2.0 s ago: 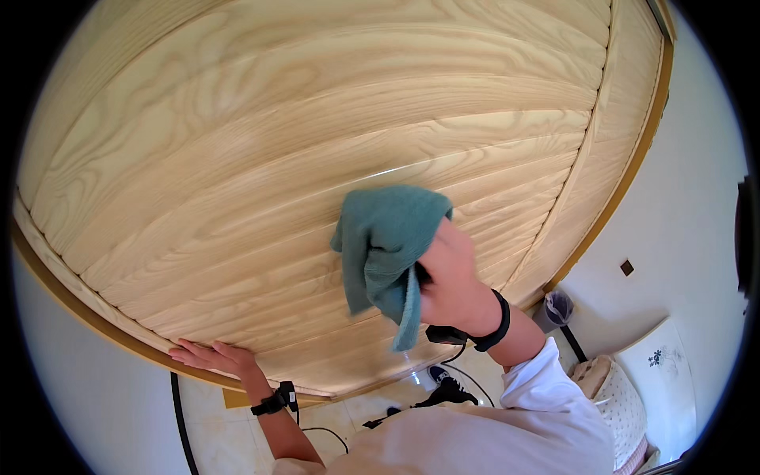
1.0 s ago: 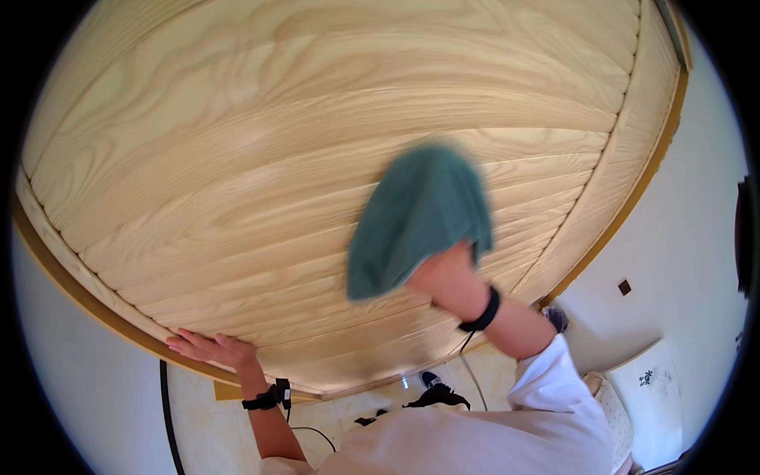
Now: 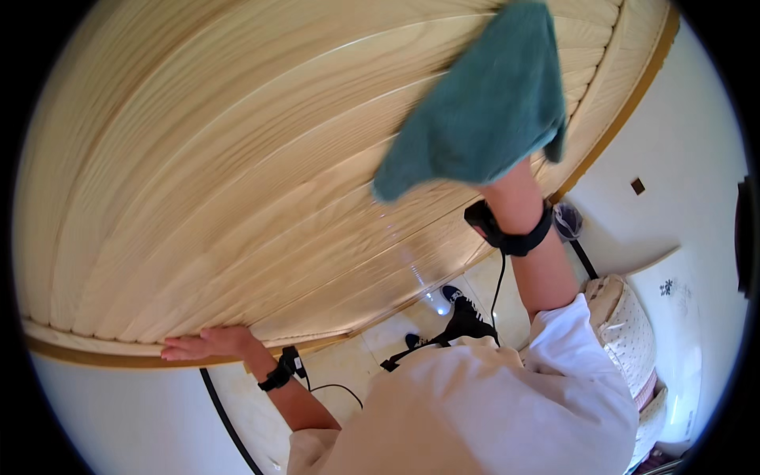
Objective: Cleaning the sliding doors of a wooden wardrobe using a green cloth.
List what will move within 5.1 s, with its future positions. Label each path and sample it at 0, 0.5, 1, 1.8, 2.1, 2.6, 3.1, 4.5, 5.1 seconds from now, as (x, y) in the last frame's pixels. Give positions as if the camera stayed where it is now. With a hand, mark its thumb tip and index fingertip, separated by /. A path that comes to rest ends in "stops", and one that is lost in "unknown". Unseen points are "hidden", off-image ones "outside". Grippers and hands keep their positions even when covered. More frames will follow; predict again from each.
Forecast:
green cloth: (487, 113) (423, 264) (522, 196) (418, 306) (411, 309) (509, 198) (490, 196) (477, 222) (482, 251)
left hand: (197, 330)/(163, 336) (204, 344)/(168, 364) (302, 269)/(266, 262) (415, 325)/(399, 297) (385, 314)/(395, 297) (376, 281)/(383, 260) (347, 250)/(345, 229) (346, 248)/(339, 224) (390, 268)/(383, 246)
right hand: (429, 130)/(433, 94) (410, 250)/(418, 233) (491, 186)/(497, 171) (405, 326)/(397, 316) (398, 310)/(393, 300) (476, 210)/(487, 187) (452, 205)/(467, 190) (479, 214)/(466, 214) (502, 230)/(473, 229)

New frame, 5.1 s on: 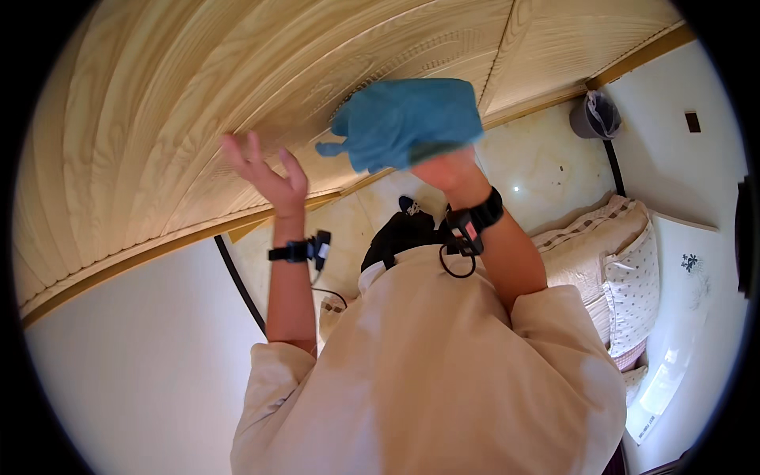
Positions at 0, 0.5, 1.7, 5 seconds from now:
green cloth: (407, 121) (388, 200) (269, 238) (315, 208)
left hand: (284, 146)/(256, 127) (365, 200)/(390, 180) (252, 254)/(253, 236) (306, 208)/(305, 200)
right hand: (444, 94)/(396, 90) (379, 207)/(359, 176) (263, 216)/(269, 205) (361, 147)/(370, 132)

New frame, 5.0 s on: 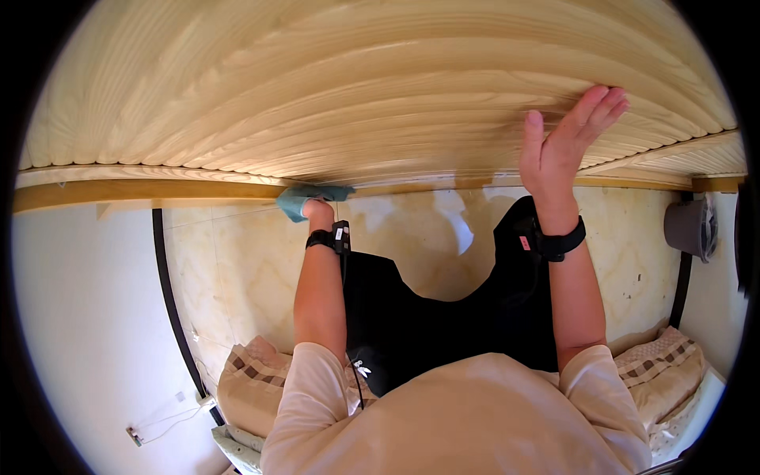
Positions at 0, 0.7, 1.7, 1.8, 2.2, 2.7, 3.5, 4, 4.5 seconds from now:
green cloth: (306, 197) (395, 182) (393, 182) (403, 179) (418, 180) (427, 198) (512, 180) (507, 169) (526, 164)
left hand: (293, 191)/(297, 178) (385, 167)/(401, 166) (368, 164)/(384, 163) (378, 160)/(399, 158) (391, 161)/(427, 153) (412, 175)/(436, 171) (360, 168)/(371, 172) (347, 150)/(376, 138) (344, 155)/(373, 145)
right hand: (528, 106)/(599, 80) (528, 104)/(607, 89) (512, 104)/(580, 77) (512, 103)/(572, 76) (508, 196)/(508, 184) (449, 207)/(449, 191) (541, 171)/(514, 160) (540, 152)/(516, 137) (570, 153)/(537, 132)

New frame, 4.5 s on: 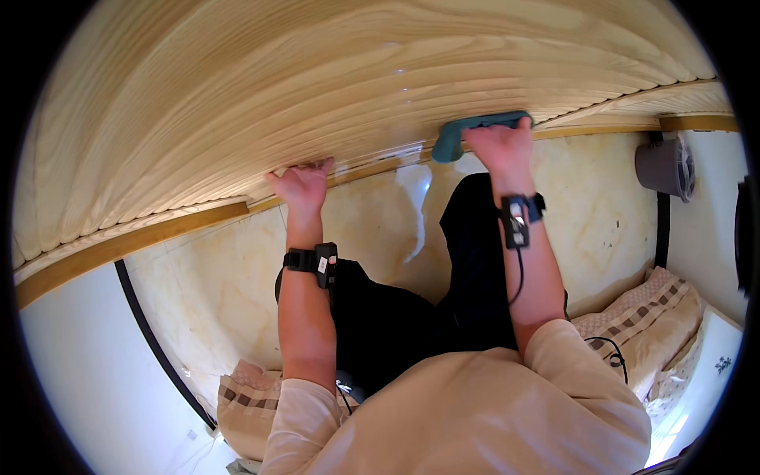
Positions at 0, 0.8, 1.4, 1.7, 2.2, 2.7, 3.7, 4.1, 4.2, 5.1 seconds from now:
green cloth: (473, 127) (490, 120) (513, 123) (503, 130) (527, 131) (527, 130) (488, 130) (540, 123) (558, 125) (532, 155)
right hand: (523, 107)/(481, 89) (577, 110)/(510, 96) (578, 127)/(529, 96) (543, 132)/(510, 111) (534, 129)/(521, 118) (530, 123)/(523, 118) (491, 125)/(485, 123) (549, 115)/(535, 106) (555, 119)/(541, 109) (578, 151)/(559, 136)

